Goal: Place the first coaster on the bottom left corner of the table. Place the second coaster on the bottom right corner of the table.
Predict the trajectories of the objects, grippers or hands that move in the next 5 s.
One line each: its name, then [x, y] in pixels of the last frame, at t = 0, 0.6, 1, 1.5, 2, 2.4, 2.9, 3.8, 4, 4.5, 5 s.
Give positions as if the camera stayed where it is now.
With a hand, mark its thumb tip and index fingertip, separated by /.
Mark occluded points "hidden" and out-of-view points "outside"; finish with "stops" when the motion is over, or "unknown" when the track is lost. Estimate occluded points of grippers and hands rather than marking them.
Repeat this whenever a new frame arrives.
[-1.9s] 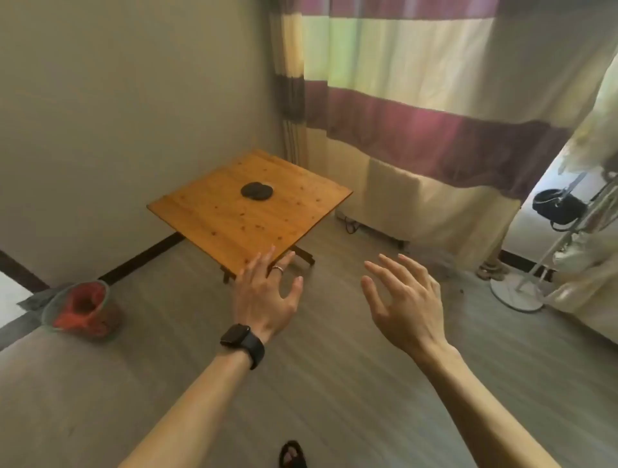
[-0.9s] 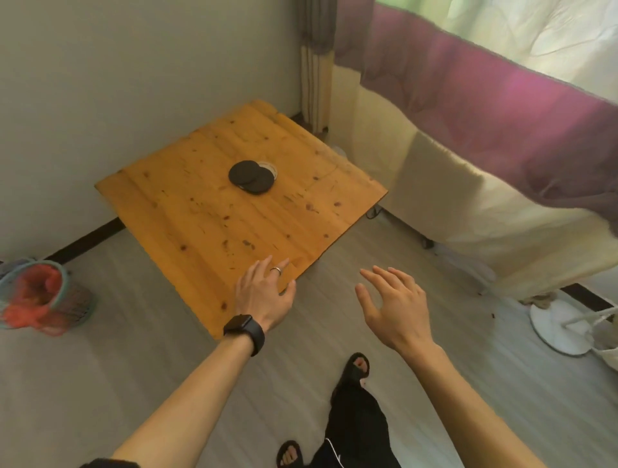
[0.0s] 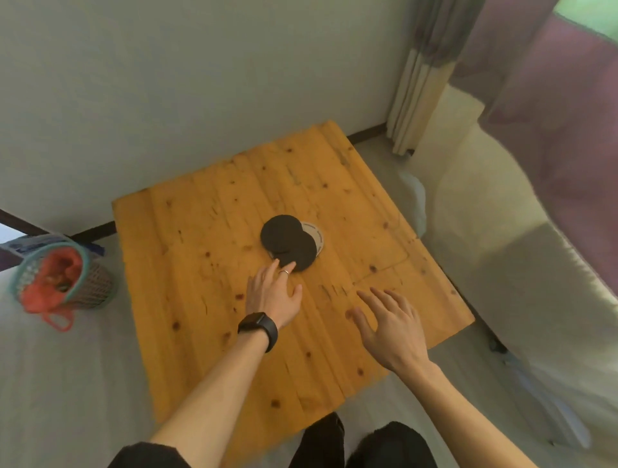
brown coffee cup coaster: [282, 234] [282, 234] [281, 232] [285, 211] [326, 306] [336, 354] [325, 353] stops
green teapot coaster: [295, 251] [295, 251] [295, 251] [295, 251] [295, 251] [295, 251] [295, 251] [295, 251] [295, 251] [295, 250] [300, 228]
left hand: [298, 284]/[292, 264] [293, 256]/[286, 245] [289, 254]/[282, 245] [279, 223]/[277, 216] [302, 308]/[304, 302] [316, 355]/[312, 349] [302, 357]/[298, 353] [305, 363]/[301, 345] [302, 326]/[296, 315] [301, 272]/[296, 256] [295, 237]/[296, 231]
right hand: [354, 308]/[358, 291] [338, 273]/[345, 252] [338, 274]/[345, 253] [337, 273]/[344, 252] [340, 293]/[339, 297] [348, 345]/[351, 340] [341, 342]/[345, 340] [344, 344]/[346, 335] [340, 326]/[342, 314] [335, 279]/[344, 258] [336, 281]/[342, 261]

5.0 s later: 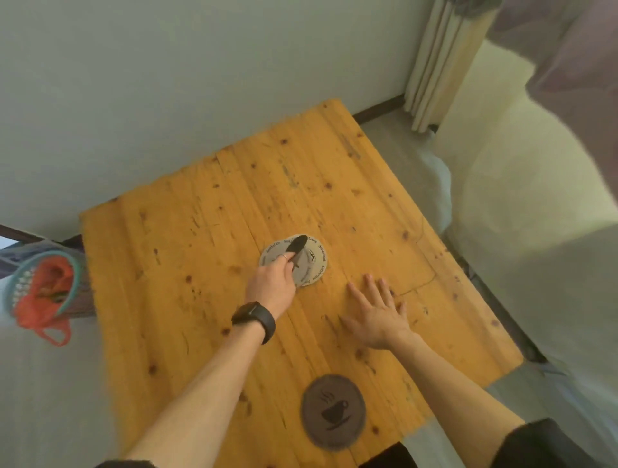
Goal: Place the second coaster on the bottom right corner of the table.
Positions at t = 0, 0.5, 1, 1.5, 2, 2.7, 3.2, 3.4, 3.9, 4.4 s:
green teapot coaster: [295, 248] [401, 372] outside outside [512, 191] [393, 181] [378, 208] stops
left hand: [287, 262]/[290, 253] [364, 368]/[365, 351] [608, 365]/[590, 353] [616, 285]/[594, 277] [494, 206]/[483, 211] [399, 199]/[400, 209] [388, 223]/[389, 227] [387, 224]/[390, 226] [387, 226]/[388, 231] [390, 226]/[379, 234]
right hand: [342, 313]/[351, 283] [446, 389]/[440, 375] outside outside [534, 166]/[527, 163] [383, 163]/[380, 159] [364, 196]/[363, 191] [366, 195]/[365, 191] [370, 195]/[368, 193] [372, 192]/[366, 197]

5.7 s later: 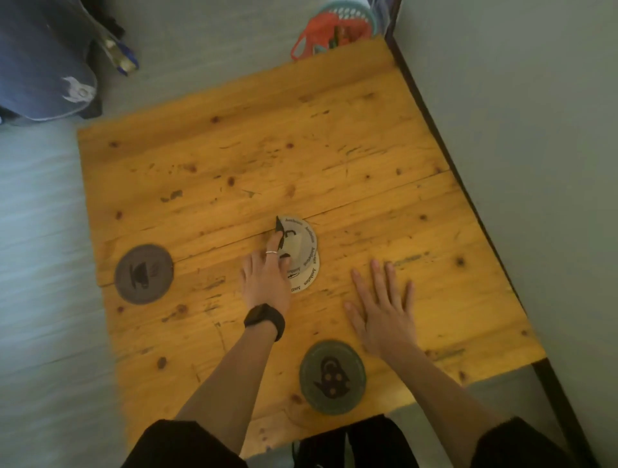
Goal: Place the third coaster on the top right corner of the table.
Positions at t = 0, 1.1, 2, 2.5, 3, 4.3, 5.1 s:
light gray teapot coaster: [292, 245] [579, 462] outside [581, 169] [448, 162] [406, 182] [409, 180]
left hand: [285, 259]/[275, 235] [548, 441]/[534, 402] outside [562, 189]/[538, 170] [452, 180]/[434, 193] [411, 204]/[408, 210] [407, 199]/[393, 207]
right hand: [349, 303]/[359, 270] outside outside outside/[607, 128] [455, 143]/[436, 128] [398, 165]/[393, 160] [399, 167]/[380, 172]

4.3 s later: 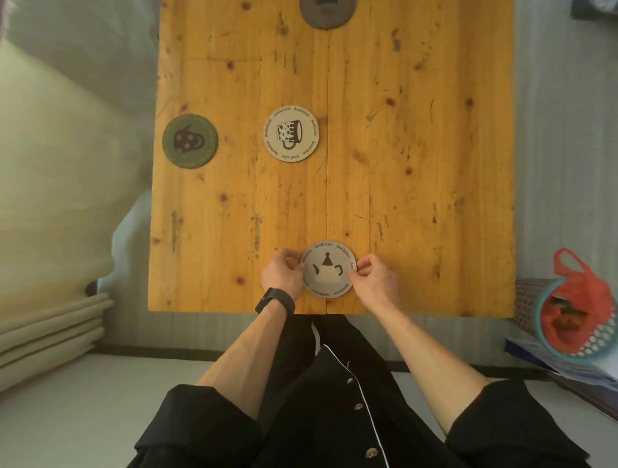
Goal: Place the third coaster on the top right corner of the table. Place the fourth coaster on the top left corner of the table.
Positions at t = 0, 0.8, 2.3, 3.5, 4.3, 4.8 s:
beige mug coaster: [291, 133] [291, 133] [331, 166] outside outside outside
left hand: [302, 261]/[299, 257] [307, 256]/[307, 245] [308, 162]/[303, 152] outside outside outside/[587, 100]
right hand: [349, 270]/[355, 267] [343, 267]/[347, 250] [363, 168]/[362, 183] outside outside outside

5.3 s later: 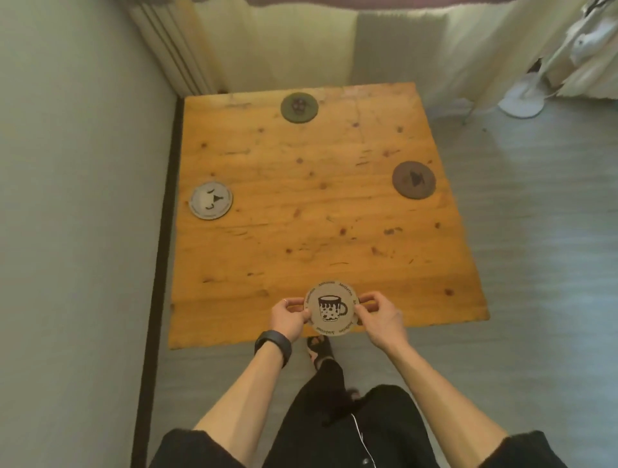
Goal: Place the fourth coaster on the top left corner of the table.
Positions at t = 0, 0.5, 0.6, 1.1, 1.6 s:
beige mug coaster: [331, 308] [319, 300] stops
left hand: [308, 313]/[304, 304] [299, 301]/[295, 295] [299, 301]/[295, 295] [298, 298]/[297, 287] [299, 290]/[301, 279]
right hand: [355, 304]/[357, 302] [340, 296]/[343, 295] [340, 297]/[342, 297] [340, 298]/[343, 297] [334, 287]/[333, 283]

